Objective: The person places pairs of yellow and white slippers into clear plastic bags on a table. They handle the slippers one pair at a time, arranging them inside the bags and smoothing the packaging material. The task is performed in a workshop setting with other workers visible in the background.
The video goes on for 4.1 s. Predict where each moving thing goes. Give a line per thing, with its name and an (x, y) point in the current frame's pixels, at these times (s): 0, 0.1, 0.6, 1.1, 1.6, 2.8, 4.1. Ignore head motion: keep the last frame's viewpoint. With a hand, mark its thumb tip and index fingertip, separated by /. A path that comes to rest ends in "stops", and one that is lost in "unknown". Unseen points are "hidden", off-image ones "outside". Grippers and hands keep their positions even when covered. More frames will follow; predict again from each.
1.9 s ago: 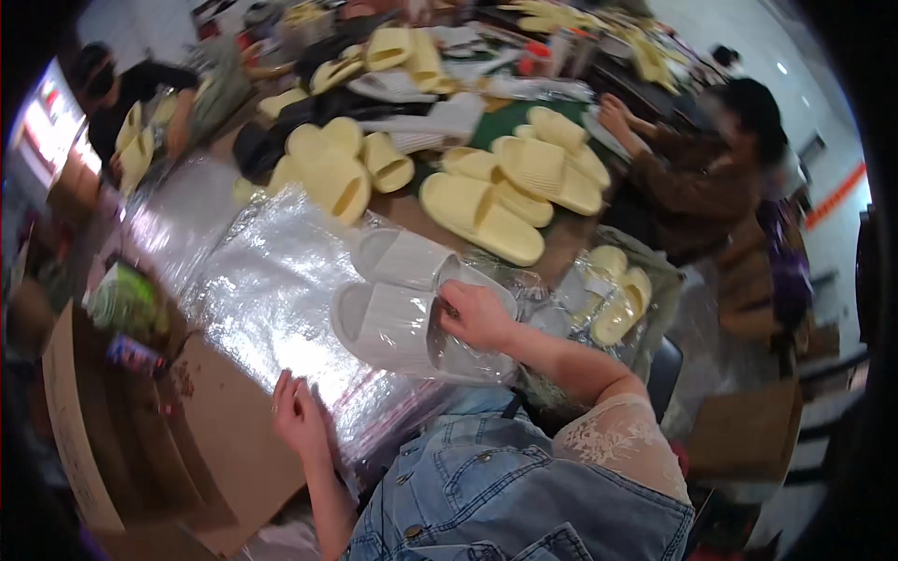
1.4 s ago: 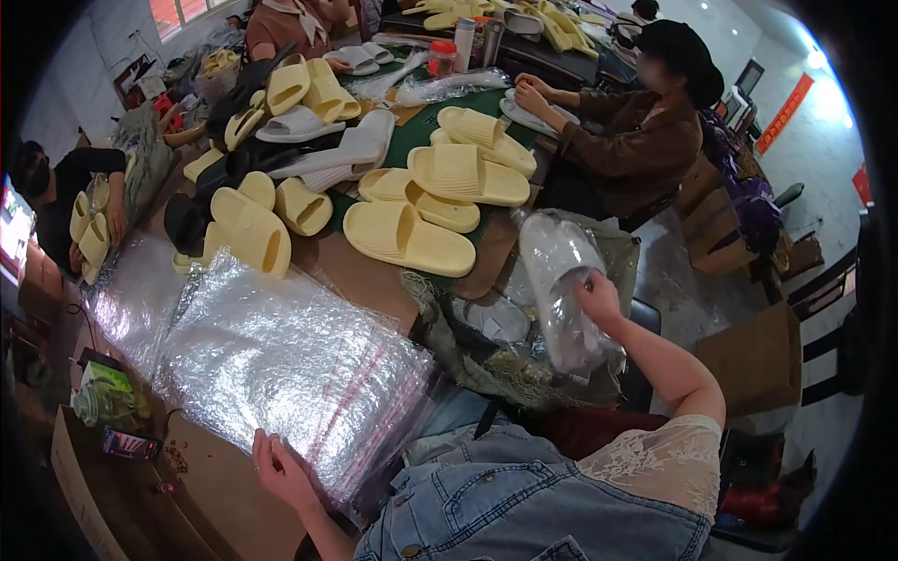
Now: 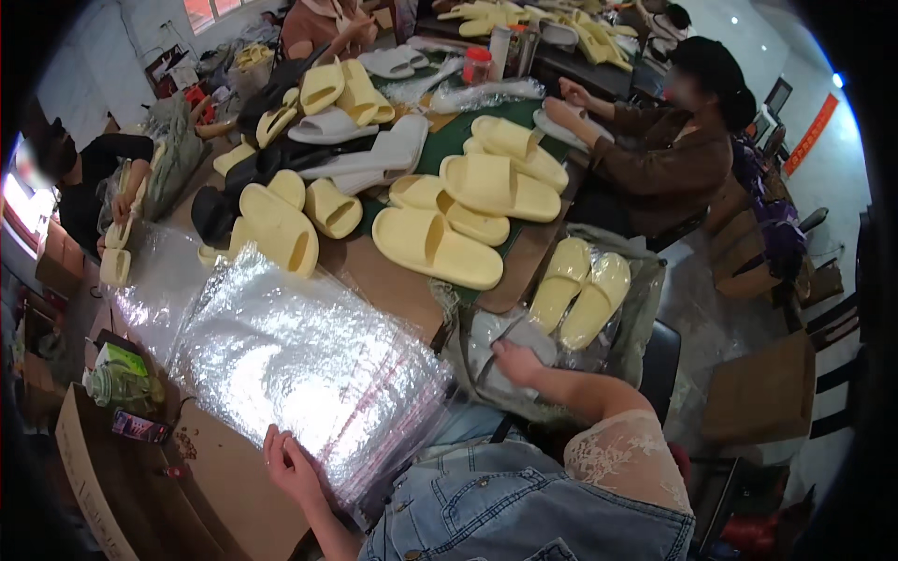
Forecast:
bagged pair of white slippers: (508, 356) (509, 352) (474, 388) stops
pair of yellow slippers: (443, 231) (443, 231) (443, 231) (443, 231) (442, 228) (420, 306) (350, 395)
clear plastic bag: (309, 367) (309, 367) (309, 367) (309, 367) (309, 367) (309, 367) (279, 369)
left hand: (288, 442)/(288, 435) (289, 443)/(289, 434) (292, 440)/(290, 433) (296, 438)/(293, 431) (297, 437)/(294, 431) (334, 424)/(307, 401) (350, 412)/(343, 382)
right hand: (497, 359)/(499, 349) (495, 361)/(497, 349) (474, 373)/(482, 359) (377, 340)/(383, 334) (426, 248)/(430, 233) (426, 302)/(415, 293) (362, 392)/(359, 380)

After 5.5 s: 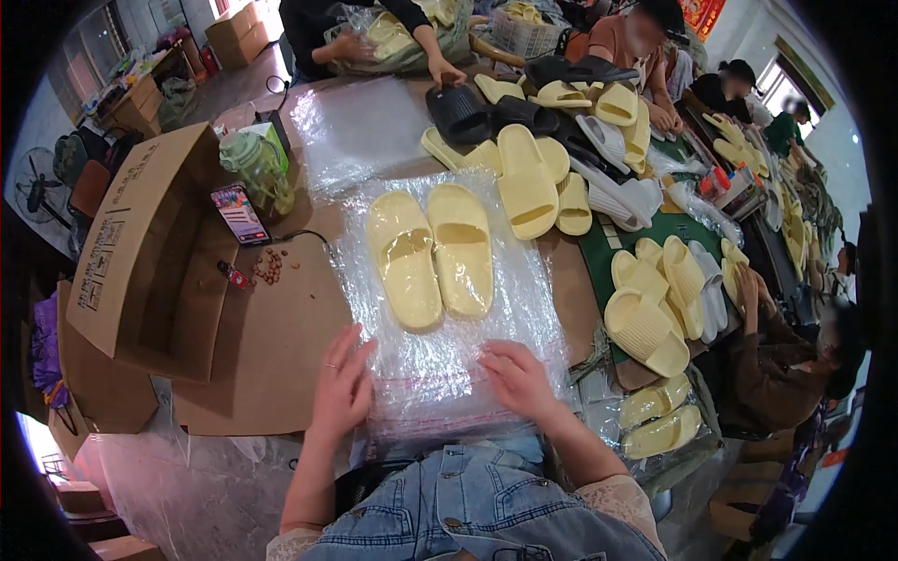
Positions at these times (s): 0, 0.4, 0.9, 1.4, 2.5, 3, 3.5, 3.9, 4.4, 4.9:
left hand: (362, 378)/(372, 344) (361, 388)/(385, 366) (392, 409)/(389, 375) (406, 400)/(387, 367) (375, 345)/(377, 357) (375, 344)/(372, 358) (378, 345)/(373, 356) (377, 346)/(373, 357) (477, 381)/(478, 337) (434, 372)/(386, 325)
right hand: (490, 373)/(481, 357) (553, 346)/(541, 331) (542, 331)/(540, 327) (539, 307)/(534, 313) (530, 323)/(533, 317) (420, 378)/(424, 329) (473, 345)/(495, 297) (434, 351)/(450, 302) (472, 328)/(501, 286) (473, 329)/(502, 285)

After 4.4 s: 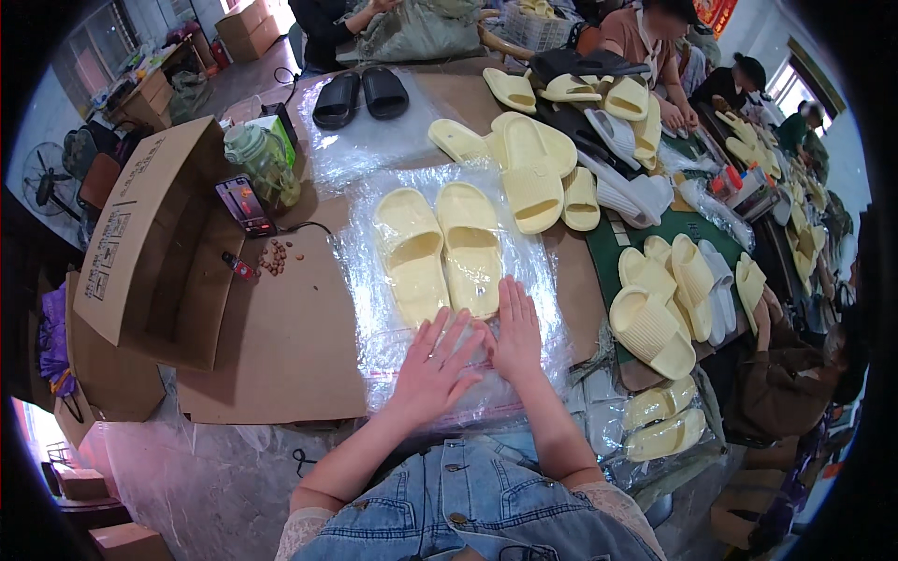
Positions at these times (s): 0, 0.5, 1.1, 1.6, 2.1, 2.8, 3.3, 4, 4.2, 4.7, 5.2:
pair of yellow slippers: (442, 254) (442, 254) (442, 254) (442, 254) (442, 254) (442, 254) (442, 254) (434, 247) (433, 243) (437, 249) (525, 353)
clear plastic bag: (452, 266) (446, 261) (443, 252) (443, 252) (443, 252) (443, 252) (443, 252) (441, 254) (440, 251) (443, 255) (529, 358)
left hand: (478, 377)/(479, 334) (435, 367)/(389, 318) (423, 335)/(389, 293) (423, 334)/(388, 296) (431, 337)/(397, 298) (431, 337)/(392, 294) unknown
right hand: (475, 323)/(506, 281) (476, 324)/(507, 281) (451, 284)/(479, 259) (425, 258)/(445, 248) (292, 257)/(288, 243) (304, 233)/(295, 217) (460, 287)/(483, 281) (422, 244)/(451, 241) (423, 240)/(446, 236) (434, 240)/(446, 241) (526, 365)/(537, 360)

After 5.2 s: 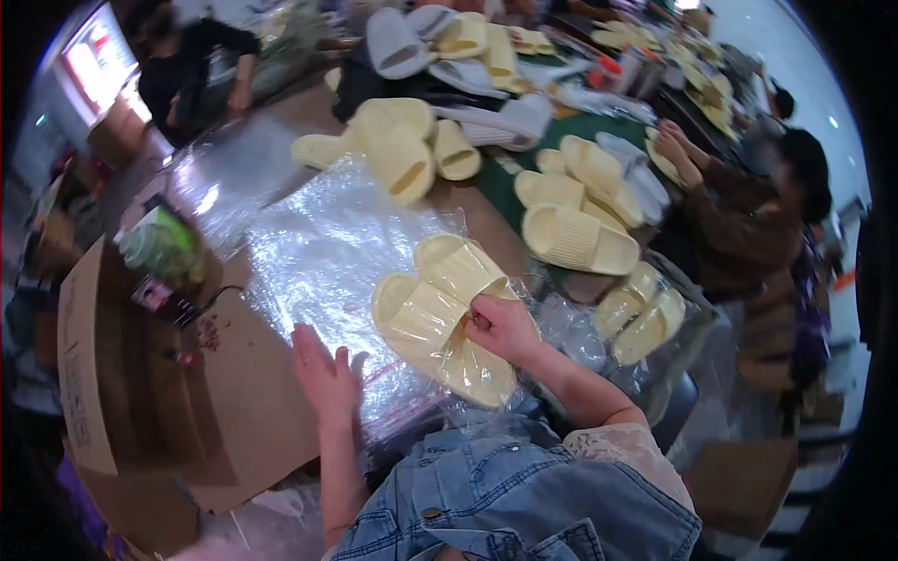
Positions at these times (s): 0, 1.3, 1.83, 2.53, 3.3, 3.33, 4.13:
pair of yellow slippers: (449, 317) (626, 311) (626, 323) stops
clear plastic bag: (455, 320) (633, 315) (634, 327) stops
pair of yellow slippers: (572, 224) (572, 224) (574, 227) (462, 281) (442, 277) (450, 278) (453, 370)
left hand: (342, 352)/(302, 326) (336, 349)/(305, 326) (340, 350)/(311, 327) (364, 345)/(326, 322) (374, 350)/(343, 322) (376, 349)/(345, 320) (355, 310)/(352, 295)
right hand: (467, 326)/(476, 317) (616, 311)/(615, 303) (599, 230)/(617, 191) (487, 271)/(491, 255) (449, 271)/(451, 261) (454, 273)/(453, 261) (458, 361)/(443, 341)

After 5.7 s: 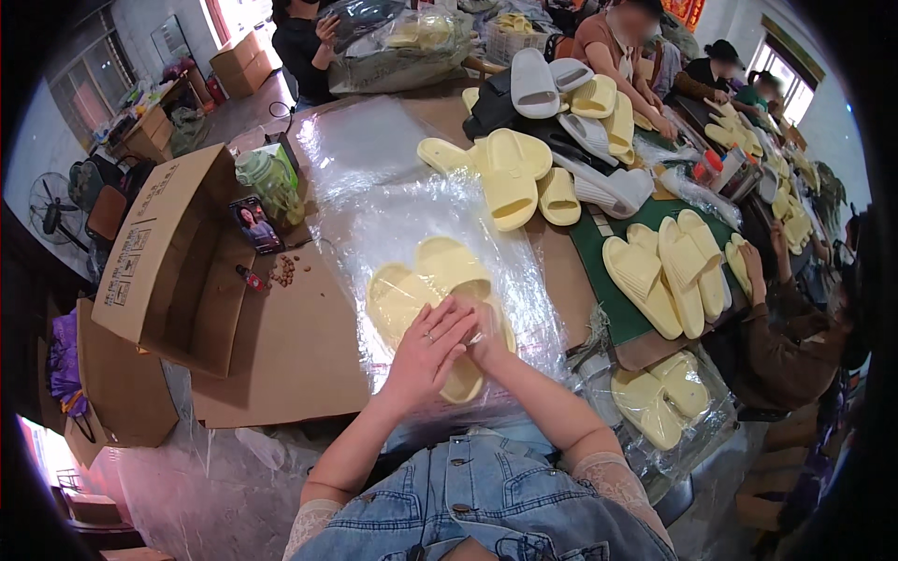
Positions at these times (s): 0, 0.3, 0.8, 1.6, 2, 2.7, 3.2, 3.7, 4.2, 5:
pair of yellow slippers: (439, 309) (429, 296) (424, 260) stops
clear plastic bag: (442, 288) (446, 288) (440, 284) (442, 285) (443, 283) (440, 276) (444, 276) (436, 269) stops
left hand: (459, 347)/(472, 316) (469, 369)/(492, 341) (440, 357)/(454, 323) (381, 375)/(390, 348) (388, 379)/(388, 373) (368, 348)/(368, 350) (368, 350)/(367, 353) (456, 363)/(444, 319) unknown
right hand: (444, 326)/(447, 314) (430, 305)/(442, 298) (418, 251)/(433, 246) (553, 332)/(550, 315) (531, 339)/(518, 329) (529, 300)/(538, 307) (425, 367)/(419, 323) (436, 351)/(441, 304) (463, 339)/(480, 296) (419, 264)/(441, 259)

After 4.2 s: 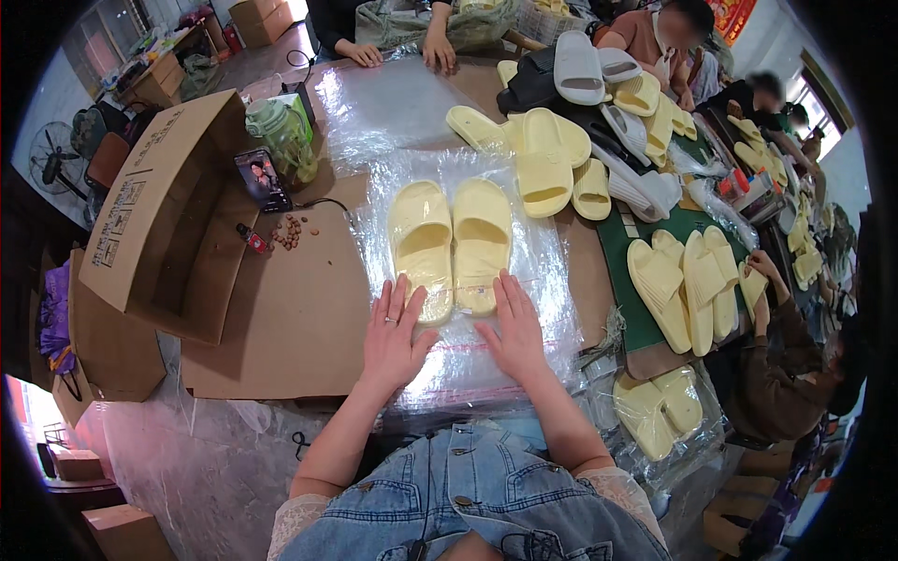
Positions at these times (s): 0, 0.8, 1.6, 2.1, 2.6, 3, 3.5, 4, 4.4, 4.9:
pair of yellow slippers: (450, 248) (445, 241) (490, 288) (608, 420) (617, 421) (595, 433) stops
clear plastic bag: (460, 252) (458, 246) (500, 290) (619, 421) (622, 427) (598, 438) stops
pair of yellow slippers: (711, 286) (711, 286) (711, 286) (711, 286) (711, 286) (711, 286) (706, 284) (698, 273) (545, 299) (544, 314)
right hand: (476, 325)/(499, 281) (437, 239)/(461, 237) (492, 289)/(504, 284) (605, 434)/(606, 424) (603, 442)/(606, 435) (576, 456)/(583, 448) (707, 298)/(723, 291) (710, 289)/(712, 283) (564, 299)/(571, 291) (558, 317)/(560, 312)

